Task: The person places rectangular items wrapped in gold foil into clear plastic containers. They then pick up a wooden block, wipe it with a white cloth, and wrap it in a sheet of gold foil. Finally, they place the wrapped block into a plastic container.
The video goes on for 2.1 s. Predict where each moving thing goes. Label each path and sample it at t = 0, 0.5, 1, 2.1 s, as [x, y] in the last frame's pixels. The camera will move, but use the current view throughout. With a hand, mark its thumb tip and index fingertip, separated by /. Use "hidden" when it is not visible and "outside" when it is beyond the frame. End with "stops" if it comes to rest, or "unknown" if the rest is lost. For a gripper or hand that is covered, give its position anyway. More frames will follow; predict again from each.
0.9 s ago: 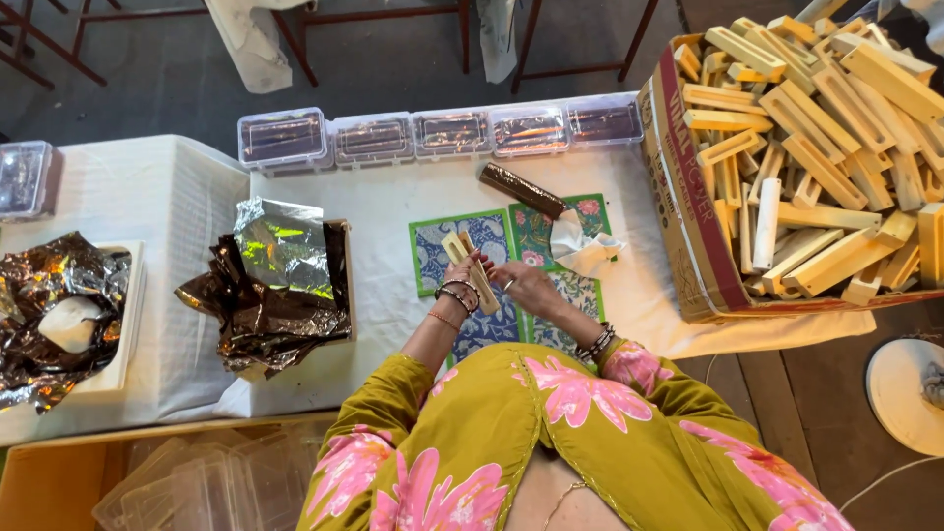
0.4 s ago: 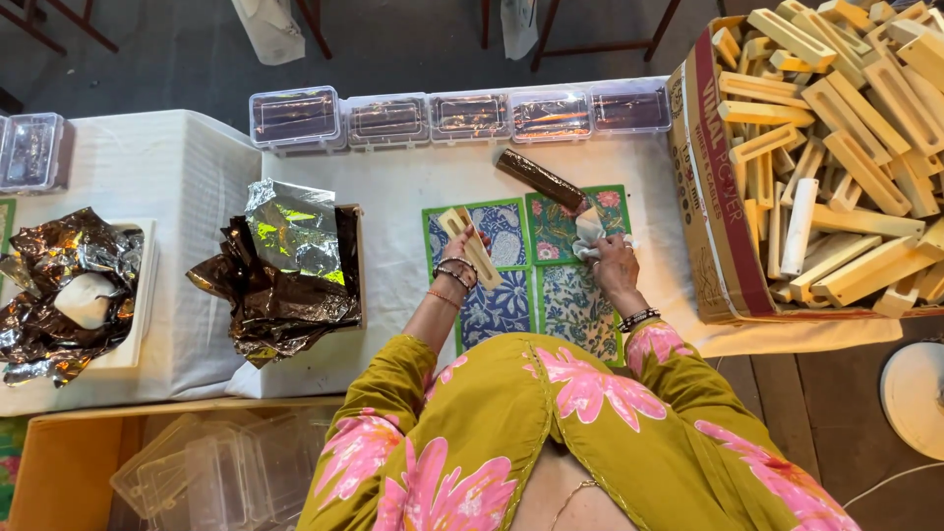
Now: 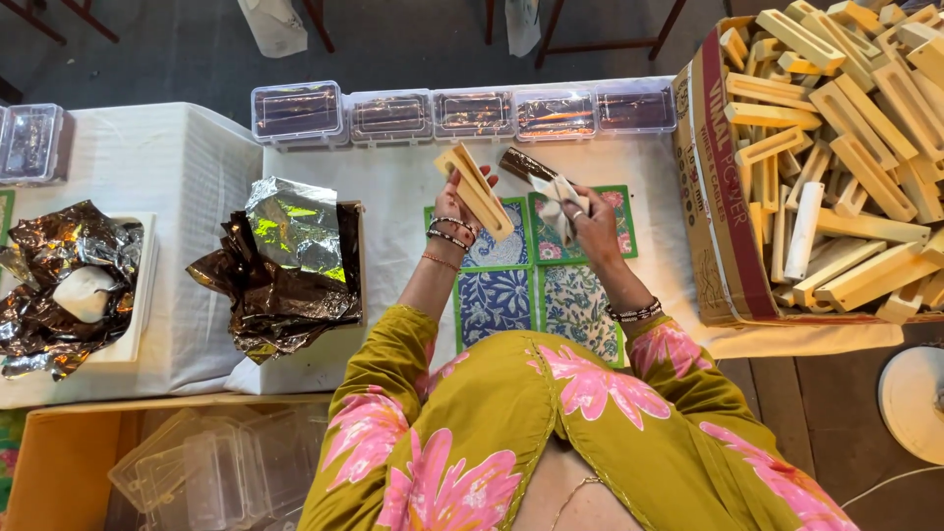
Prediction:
slotted wooden block: [472, 193] [474, 176] [481, 173] hidden
wooden block: [482, 184] [484, 158] [508, 160] [523, 234]
white cloth: [559, 202] [519, 173] [536, 175] [438, 189]
left hand: [452, 168]/[474, 163] [454, 145]/[477, 132] [461, 136]/[491, 119] [440, 186]/[465, 175]
right hand: [568, 205]/[566, 194] [529, 188]/[522, 186] [520, 196]/[517, 182] [462, 228]/[450, 200]

